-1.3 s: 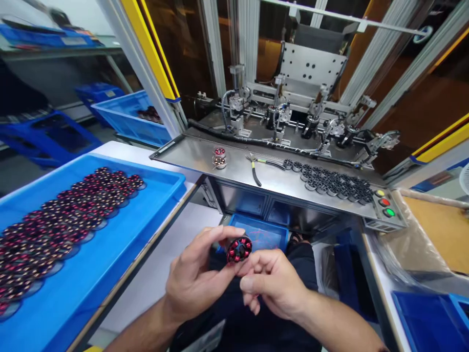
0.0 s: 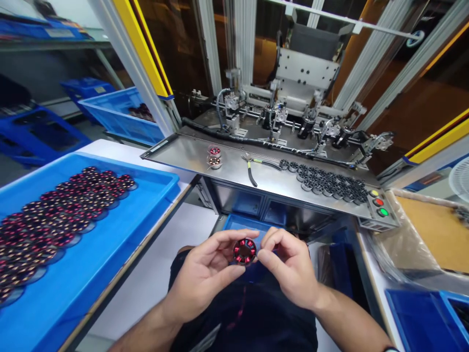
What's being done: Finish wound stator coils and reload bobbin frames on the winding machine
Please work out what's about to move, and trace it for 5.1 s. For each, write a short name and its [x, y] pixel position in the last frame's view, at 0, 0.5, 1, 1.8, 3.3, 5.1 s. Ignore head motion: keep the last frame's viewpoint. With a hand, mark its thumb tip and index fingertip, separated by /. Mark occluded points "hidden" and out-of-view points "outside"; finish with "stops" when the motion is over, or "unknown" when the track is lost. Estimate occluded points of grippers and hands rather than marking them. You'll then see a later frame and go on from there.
red-wound stator coil: [245, 251] [240, 258] [243, 257] [241, 260] [248, 274] hidden
left hand: [242, 268]/[247, 239] [246, 267]/[244, 243] [245, 265]/[246, 242] [246, 270]/[247, 246] [254, 299]/[260, 257] unknown
right hand: [257, 252]/[265, 261] [252, 263]/[260, 256] [261, 236]/[262, 248] [262, 259]/[264, 266] [269, 295]/[260, 291] unknown

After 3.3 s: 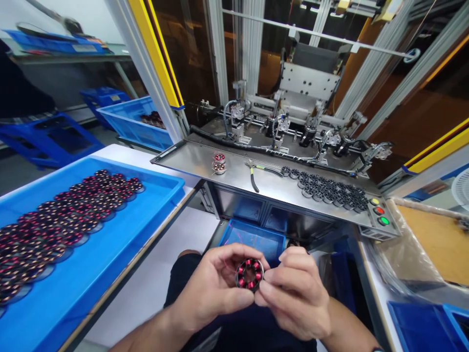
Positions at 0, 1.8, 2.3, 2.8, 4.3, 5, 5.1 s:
red-wound stator coil: [249, 275] hidden hidden [239, 273] [248, 281] [255, 248] [258, 248]

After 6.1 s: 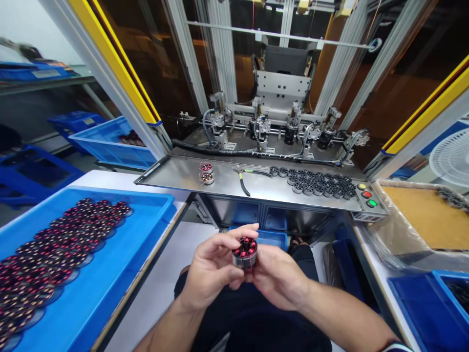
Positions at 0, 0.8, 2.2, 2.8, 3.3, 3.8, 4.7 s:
red-wound stator coil: [245, 252] [249, 252] [246, 277] [200, 254] [203, 253] [219, 248] [223, 254]
green-and-black cutting pliers: [244, 176] [244, 176] [244, 176] [242, 174] [260, 213] [256, 278] [255, 277]
left hand: [243, 270]/[239, 250] [254, 267]/[250, 240] [242, 291]/[254, 271] [193, 256]/[194, 244] [197, 252]/[197, 243] [216, 249]/[218, 236] [225, 262]/[223, 239]
right hand: [262, 257]/[238, 267] [255, 281]/[265, 260] [270, 265]/[278, 271] [236, 187]/[244, 172] [258, 231]/[254, 211] [264, 297]/[248, 260] [264, 296]/[246, 262]

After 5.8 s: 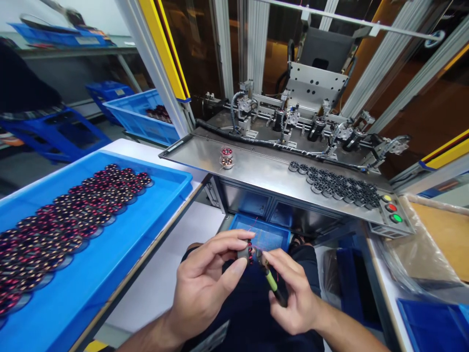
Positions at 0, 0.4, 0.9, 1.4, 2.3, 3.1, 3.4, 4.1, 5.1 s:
red-wound stator coil: [245, 252] [251, 260] [251, 259] [250, 258] [248, 258] [209, 246] [128, 212] [146, 173] [154, 178]
red-wound stator coil: [227, 154] [227, 154] [227, 154] [227, 154] [227, 154] [227, 154] [227, 154] [227, 154] [202, 130]
green-and-black cutting pliers: [270, 277] [272, 281] [290, 273] [293, 308] [285, 294] [269, 163] [262, 161] stops
left hand: [240, 260]/[246, 249] [243, 266]/[249, 257] [245, 268]/[249, 249] [240, 266]/[254, 255] [241, 271]/[243, 265] [204, 254]/[201, 228] [150, 213]/[141, 199] [153, 166]/[145, 161] [213, 137]/[199, 116]
right hand: [276, 296]/[265, 255] [277, 299]/[265, 258] [296, 302]/[280, 254] outside/[284, 286] [294, 334]/[272, 274] [271, 174]/[270, 157] [263, 168]/[268, 157] [262, 168]/[266, 162] [260, 170]/[265, 167]

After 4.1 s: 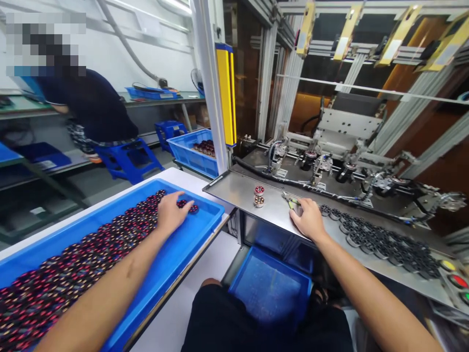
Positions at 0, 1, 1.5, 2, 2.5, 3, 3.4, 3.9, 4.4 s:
red-wound stator coil: [192, 207] [197, 213] [200, 217] stops
red-wound stator coil: [259, 192] [249, 178] [286, 328] [301, 334] [304, 327] [306, 329] [308, 340] [304, 328] [299, 334]
green-and-black cutting pliers: [292, 203] [296, 208] [301, 216] stops
left hand: [196, 198]/[190, 192] [259, 186]/[247, 165] [276, 337]/[273, 307] [296, 350]/[300, 317] [300, 346]/[300, 292] outside/[304, 293] outside/[321, 329] outside/[317, 317] [301, 351]/[309, 323]
right hand: [292, 210]/[296, 203] [292, 213]/[296, 210] outside outside outside outside outside [331, 348]/outside [327, 322]/[322, 338]

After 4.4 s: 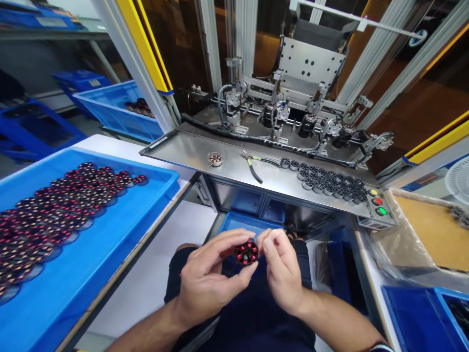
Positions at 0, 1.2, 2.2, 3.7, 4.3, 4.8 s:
red-wound stator coil: [246, 253] [249, 261] [246, 262] [252, 262] [254, 270] [255, 252]
left hand: [248, 264]/[247, 241] [249, 269]/[253, 247] [250, 268]/[253, 245] [255, 295]/[258, 248] [200, 284]/[233, 254] [250, 283]/[250, 262]
right hand: [269, 240]/[265, 251] [272, 253]/[274, 267] [269, 281]/[262, 282] [275, 263]/[269, 269] [277, 262]/[271, 272] [278, 254]/[273, 264]

